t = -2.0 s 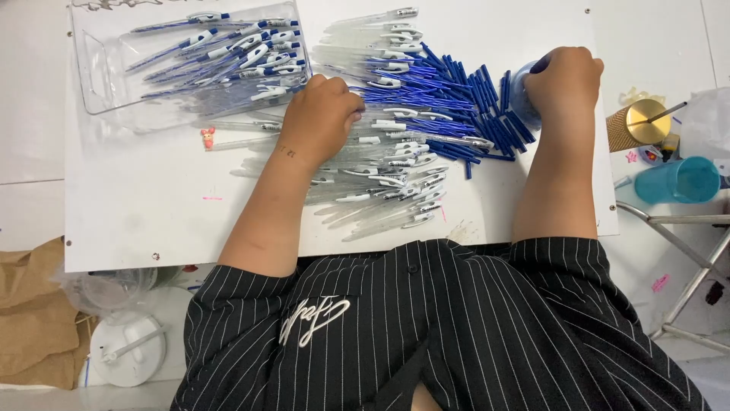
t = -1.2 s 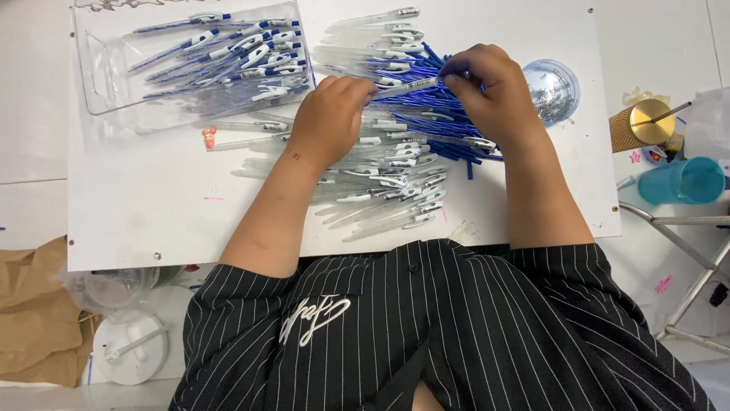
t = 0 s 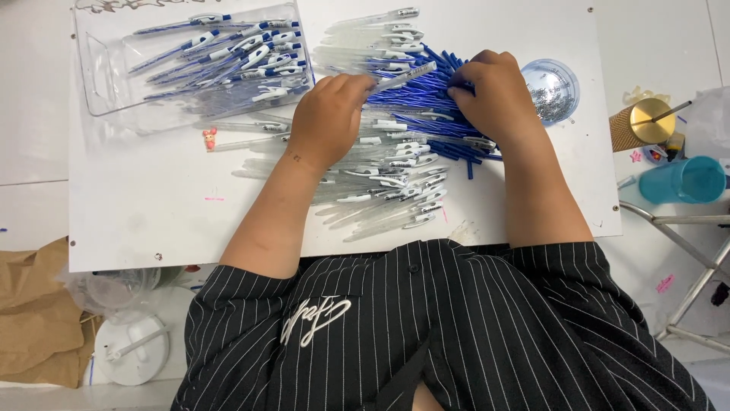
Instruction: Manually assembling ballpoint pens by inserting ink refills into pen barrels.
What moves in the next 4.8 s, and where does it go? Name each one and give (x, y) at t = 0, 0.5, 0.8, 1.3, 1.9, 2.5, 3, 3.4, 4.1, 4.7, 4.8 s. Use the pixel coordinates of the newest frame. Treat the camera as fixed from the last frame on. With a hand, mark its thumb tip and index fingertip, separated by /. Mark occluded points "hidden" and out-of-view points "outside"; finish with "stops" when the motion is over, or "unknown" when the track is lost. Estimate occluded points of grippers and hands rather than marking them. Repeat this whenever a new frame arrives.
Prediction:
clear pen barrel with white clip: (392, 81) (392, 80) (393, 81) (392, 81) (393, 83) (397, 93) (395, 82) (399, 87) (286, 23) (275, 44) (275, 44)
blue ink refill: (439, 92) (503, 41) (500, 39) hidden hidden hidden hidden hidden hidden hidden hidden
short blue pen plunger: hidden hidden hidden hidden (475, 53) (447, 83) (446, 72) hidden hidden hidden hidden
left hand: (358, 99)/(372, 85) (355, 98)/(371, 83) (357, 100)/(374, 85) (358, 98)/(373, 86) (363, 98)/(375, 86) (367, 101)/(377, 91) (369, 93)/(374, 83) (370, 101)/(373, 95) (271, 44)/(273, 23) (365, 93)/(377, 71) (371, 97)/(380, 72)
right hand: (456, 92)/(453, 84) (555, 20)/(548, 12) (559, 18)/(552, 8) (479, 68)/(482, 64) (480, 59)/(480, 49) (445, 90)/(448, 74) (462, 69)/(457, 49) (448, 73)/(450, 76) (492, 41)/(480, 36) (497, 42)/(494, 39) (505, 40)/(503, 36)

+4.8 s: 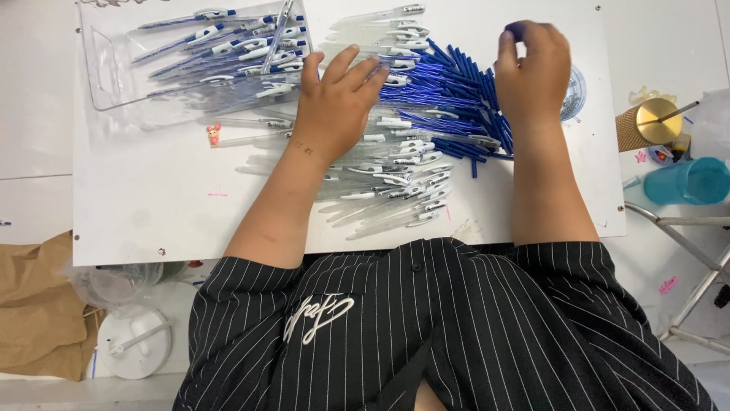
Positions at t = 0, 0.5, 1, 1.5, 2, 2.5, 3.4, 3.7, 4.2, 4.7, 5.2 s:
left hand: (374, 92)/(383, 67) (380, 108)/(387, 76) (364, 102)/(381, 87) (373, 102)/(382, 94) (376, 95)/(387, 86) (377, 93)/(383, 80) (377, 96)/(385, 81) (378, 95)/(384, 80) (386, 98)/(395, 83) stops
right hand: (509, 35)/(507, 31) (538, 69)/(539, 65) (535, 87)/(536, 80) (544, 90)/(544, 82) (530, 91)/(541, 83) (536, 77)/(543, 70) (534, 80)/(547, 74) (537, 76)/(549, 72) (484, 55)/(491, 48) (419, 93)/(425, 85) (431, 93)/(420, 79)

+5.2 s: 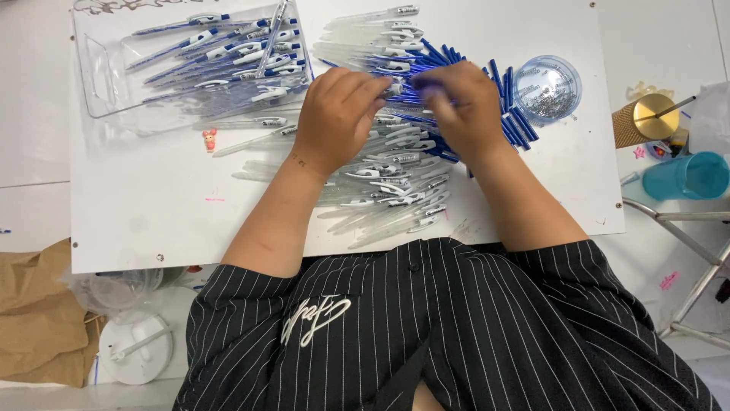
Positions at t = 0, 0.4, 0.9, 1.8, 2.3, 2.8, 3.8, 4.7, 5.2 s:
blue ink refill: hidden hidden (420, 88) (446, 60) (448, 61) (448, 65) hidden hidden hidden
short blue pen plunger: hidden hidden hidden hidden hidden hidden (475, 68) (416, 78) (410, 87)
right hand: (429, 91)/(417, 77) (445, 83)/(447, 68) (443, 83)/(443, 77) (498, 36)/(495, 39) (503, 34)/(498, 39) (493, 40)/(491, 42) (477, 74)/(472, 68) (438, 82)/(435, 72) (424, 90)/(420, 82)

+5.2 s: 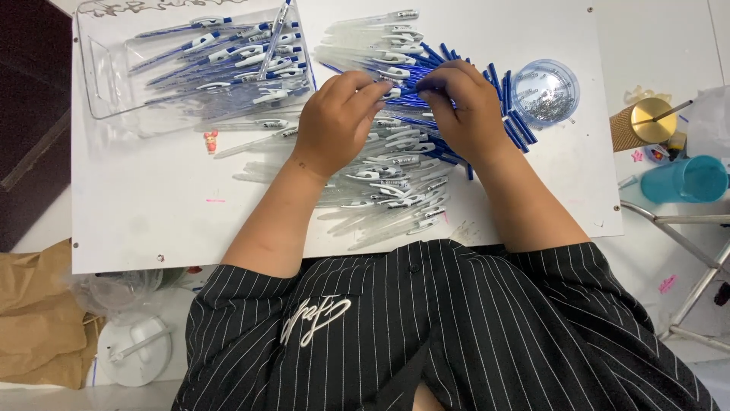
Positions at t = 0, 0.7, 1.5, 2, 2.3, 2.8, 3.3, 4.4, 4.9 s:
clear pen barrel with white clip: (389, 92) (393, 96) (394, 101) (389, 93) (390, 97) (392, 95) (396, 98) (333, 46) hidden
short blue pen plunger: (412, 91) (413, 95) (413, 100) (424, 83) (426, 89) (428, 86) hidden (366, 33) hidden
left hand: (380, 102)/(389, 84) (384, 105)/(393, 86) (385, 109)/(392, 94) (374, 101)/(378, 82) (371, 110)/(378, 100) (373, 106)/(379, 94) (381, 110)/(384, 97) (311, 48)/(322, 34) (339, 86)/(342, 75)
right hand: (426, 94)/(422, 86) (424, 91)/(425, 93) (424, 88)/(426, 107) (437, 83)/(438, 78) (437, 85)/(436, 86) (436, 86)/(427, 75) (433, 80)/(430, 90) (510, 39)/(499, 42) (511, 38)/(514, 32)

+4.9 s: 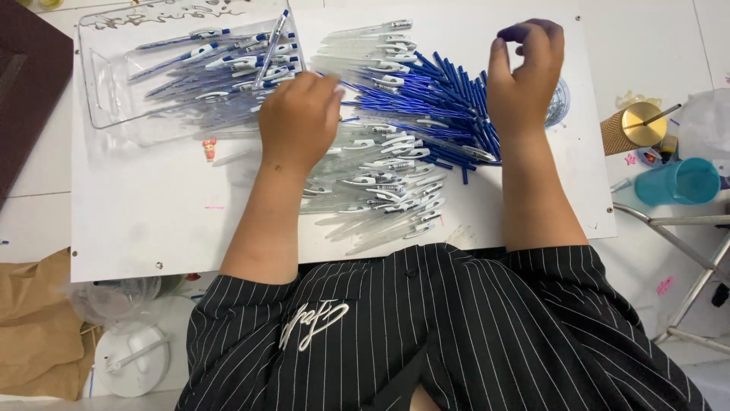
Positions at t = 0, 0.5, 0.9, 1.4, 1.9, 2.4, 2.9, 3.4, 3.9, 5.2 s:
clear pen barrel with white clip: hidden (325, 121) (348, 116) (363, 104) (382, 104) (394, 109) (389, 113) (363, 95) (374, 95) (370, 87)
left hand: (334, 91)/(336, 80) (323, 120)/(318, 119) (348, 114)/(341, 110) (359, 107)/(361, 99) (378, 111)/(387, 92) (383, 113)/(396, 97) (386, 115)/(394, 99) (363, 103)/(369, 83) (370, 102)/(376, 85) (365, 94)/(372, 77)
right hand: (499, 43)/(501, 37) (532, 78)/(535, 71) (522, 84)/(531, 78) (533, 75)/(534, 66) (418, 104)/(417, 90) (410, 105)/(402, 99) (404, 114)/(397, 107) (442, 82)/(438, 74) (438, 100)/(435, 93) (469, 63)/(472, 54)

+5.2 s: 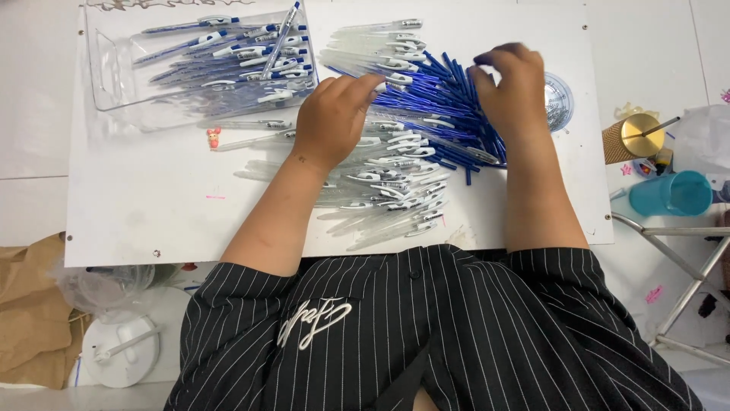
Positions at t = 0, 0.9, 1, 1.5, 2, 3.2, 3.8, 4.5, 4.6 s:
clear pen barrel with white clip: (378, 88) (379, 96) (378, 95) (384, 95) (385, 98) (399, 114) (383, 105) (395, 110) (396, 109)
short blue pen plunger: hidden (466, 74) (467, 74) (419, 81) (413, 95) (407, 109) (407, 101) hidden hidden
left hand: (372, 95)/(380, 79) (371, 98)/(379, 89) (372, 97)/(379, 87) (376, 99)/(386, 85) (379, 102)/(388, 89) (390, 118)/(399, 109) (383, 113)/(386, 97) (383, 115)/(388, 104) (384, 116)/(389, 104)
right hand: (473, 70)/(476, 62) (462, 86)/(466, 78) (462, 83)/(466, 75) (448, 85)/(441, 73) (441, 91)/(434, 83) (415, 101)/(419, 130) (415, 102)/(416, 102) (415, 104)/(411, 105) (417, 100)/(411, 109)

